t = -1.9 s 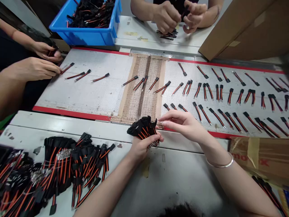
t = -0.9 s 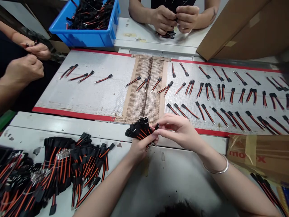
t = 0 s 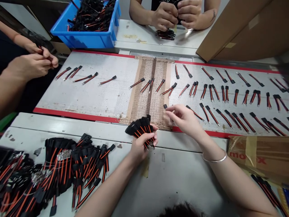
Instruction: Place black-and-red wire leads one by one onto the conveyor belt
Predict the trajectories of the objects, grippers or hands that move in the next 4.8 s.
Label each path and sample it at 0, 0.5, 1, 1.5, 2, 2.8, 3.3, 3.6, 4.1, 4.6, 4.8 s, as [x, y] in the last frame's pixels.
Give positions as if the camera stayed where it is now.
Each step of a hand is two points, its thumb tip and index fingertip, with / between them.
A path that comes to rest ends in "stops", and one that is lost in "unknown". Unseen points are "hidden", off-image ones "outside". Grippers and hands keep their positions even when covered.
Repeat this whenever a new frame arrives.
black-and-red wire lead: hidden [155, 133] [155, 137] [155, 137] [155, 137] [170, 125] [189, 114] stops
black-and-red wire lead: hidden hidden hidden hidden hidden hidden [159, 135] [158, 137] [158, 137] [171, 112] [174, 113]
left hand: [155, 132]/[156, 129] [157, 132]/[155, 129] [157, 134]/[157, 133] [157, 135]/[156, 134] [156, 135]/[154, 134] [156, 128]/[156, 128] [156, 133]/[155, 137] [156, 134]/[155, 142] [156, 135]/[155, 142] [157, 130]/[161, 124] [157, 130]/[161, 134]
right hand: [164, 112]/[166, 113] [156, 139]/[155, 133] [155, 143]/[155, 137] [155, 145]/[155, 137] [154, 144]/[155, 137] [173, 118]/[172, 119] [165, 127]/[160, 121] [159, 139]/[153, 133] [158, 141]/[154, 135] [168, 108]/[169, 110] [165, 113]/[163, 112]

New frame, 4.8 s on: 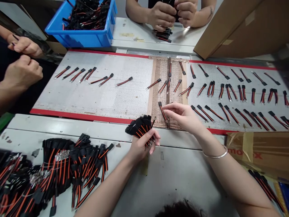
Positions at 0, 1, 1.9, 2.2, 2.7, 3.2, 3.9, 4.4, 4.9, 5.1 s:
black-and-red wire lead: [153, 123] [162, 118] [164, 109] stops
black-and-red wire lead: hidden hidden [150, 134] [149, 135] [154, 129] [162, 107] stops
black-and-red wire lead: hidden hidden hidden hidden hidden [156, 128] [154, 127] [166, 107] [152, 110] [152, 110]
left hand: [155, 129]/[159, 133] [154, 128]/[155, 129] [152, 134]/[147, 137] [151, 135]/[145, 140] [154, 130]/[154, 129] [158, 131]/[155, 129] [156, 129]/[152, 127] [157, 131]/[159, 127] [155, 129]/[153, 129] [157, 131]/[154, 131]
right hand: [162, 112]/[162, 111] [161, 118]/[166, 120] [150, 138]/[148, 136] [149, 139]/[148, 137] [156, 132]/[157, 130] [161, 114]/[159, 110] [152, 130]/[152, 127] [161, 105]/[163, 108] [154, 126]/[152, 120] [149, 131]/[150, 128]

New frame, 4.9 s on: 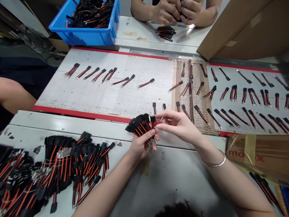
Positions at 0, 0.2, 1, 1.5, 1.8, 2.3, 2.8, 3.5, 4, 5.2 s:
black-and-red wire lead: [153, 124] [158, 126] [157, 127] [179, 108] [209, 116] stops
black-and-red wire lead: hidden hidden hidden hidden [156, 125] [157, 135] [157, 140] [198, 112] stops
black-and-red wire lead: hidden hidden hidden hidden hidden hidden hidden [154, 126] [159, 130] [165, 110]
left hand: [157, 129]/[155, 129] [159, 131]/[156, 131] [159, 131]/[156, 133] [159, 130]/[160, 127] [158, 130]/[156, 131] [159, 137]/[151, 135] [159, 143]/[151, 139] [159, 131]/[159, 129] [158, 132]/[157, 131] [158, 130]/[159, 127]
right hand: [156, 126]/[154, 120] [151, 131]/[152, 128] [153, 130]/[151, 128] [177, 107]/[180, 113] [162, 128]/[160, 123] [156, 139]/[151, 139] [154, 144]/[153, 144] [162, 122]/[161, 122] [154, 134]/[154, 131] [164, 108]/[165, 108]

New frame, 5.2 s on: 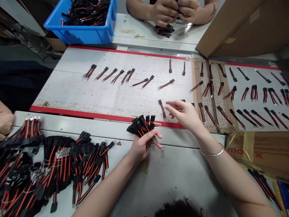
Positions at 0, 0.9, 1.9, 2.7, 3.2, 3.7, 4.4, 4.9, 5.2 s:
black-and-red wire lead: [152, 121] [156, 135] [202, 113] stops
black-and-red wire lead: hidden hidden [158, 130] [169, 110] [165, 105] stops
black-and-red wire lead: hidden hidden hidden hidden [158, 130] [158, 126] [166, 103] stops
left hand: [157, 129]/[158, 125] [161, 139]/[155, 135] [164, 137]/[152, 135] [156, 128]/[157, 125] [160, 133]/[153, 134] [158, 130]/[156, 130] [155, 127]/[157, 132] stops
right hand: [163, 107]/[164, 106] [159, 144]/[155, 137] [164, 127]/[161, 123] [165, 106]/[167, 112] [159, 134]/[154, 129] [159, 127]/[160, 127] [159, 128]/[156, 121] [158, 129]/[153, 122] [158, 129]/[153, 121]

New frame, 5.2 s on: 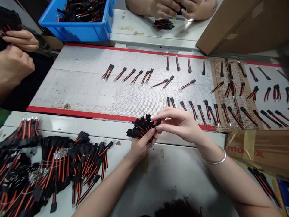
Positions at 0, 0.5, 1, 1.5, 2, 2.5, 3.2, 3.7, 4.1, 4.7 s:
bundle of black-and-red wire leads: [141, 127] [141, 127] [141, 127] [141, 126] [141, 126] [140, 126] [138, 126] [137, 126] [137, 127] [142, 136]
black-and-red wire lead: [157, 124] [156, 123] [156, 122] [156, 123] [156, 123] [170, 106] [171, 104] stops
black-and-red wire lead: hidden hidden hidden hidden hidden hidden [155, 123] [155, 126] [155, 126] [172, 108]
black-and-red wire lead: hidden hidden hidden hidden hidden hidden [150, 123] [149, 125] [150, 126] [169, 107]
left hand: [154, 126]/[156, 133] [155, 126]/[157, 133] [155, 126]/[155, 135] [155, 125]/[154, 134] [154, 125]/[155, 134] [151, 124]/[153, 124] [155, 125]/[151, 125] [154, 126]/[149, 126] [156, 127]/[149, 128] [156, 130]/[160, 125]
right hand: [157, 128]/[153, 121] [157, 127]/[156, 123] [155, 127]/[154, 122] [155, 128]/[153, 122] [157, 126]/[154, 121] [167, 105]/[169, 105] [154, 128]/[153, 123] [151, 131]/[155, 131] [151, 133]/[150, 127] [167, 103]/[168, 106]

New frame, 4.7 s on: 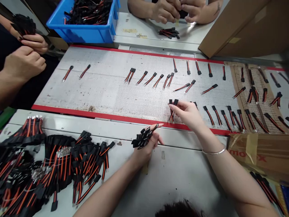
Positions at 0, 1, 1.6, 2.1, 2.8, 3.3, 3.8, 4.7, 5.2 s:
bundle of black-and-red wire leads: [144, 137] [142, 127] [141, 127] [140, 127] [142, 131] [139, 135] [140, 140] [139, 137] [143, 131]
black-and-red wire lead: [174, 110] [180, 106] stops
black-and-red wire lead: hidden [159, 128] [159, 127] [163, 117] [168, 107] [168, 107] [168, 107] [168, 107] hidden
small bunch of black-and-red wire leads: hidden hidden hidden hidden [156, 129] [159, 128] [160, 132] [164, 127] [161, 109]
left hand: [158, 131]/[161, 126] [156, 126]/[153, 133] [156, 127]/[153, 135] [156, 128]/[157, 123] [155, 129]/[156, 138] [159, 130]/[157, 141] [162, 135]/[162, 138] [160, 130]/[161, 139] [160, 131]/[156, 128]
right hand: [169, 105]/[170, 108] [158, 133]/[154, 127] [158, 132]/[155, 124] [162, 117]/[161, 120] [157, 139]/[153, 130] [157, 131]/[155, 131] [152, 137]/[151, 135] [155, 134]/[153, 131] [155, 106]/[161, 108]

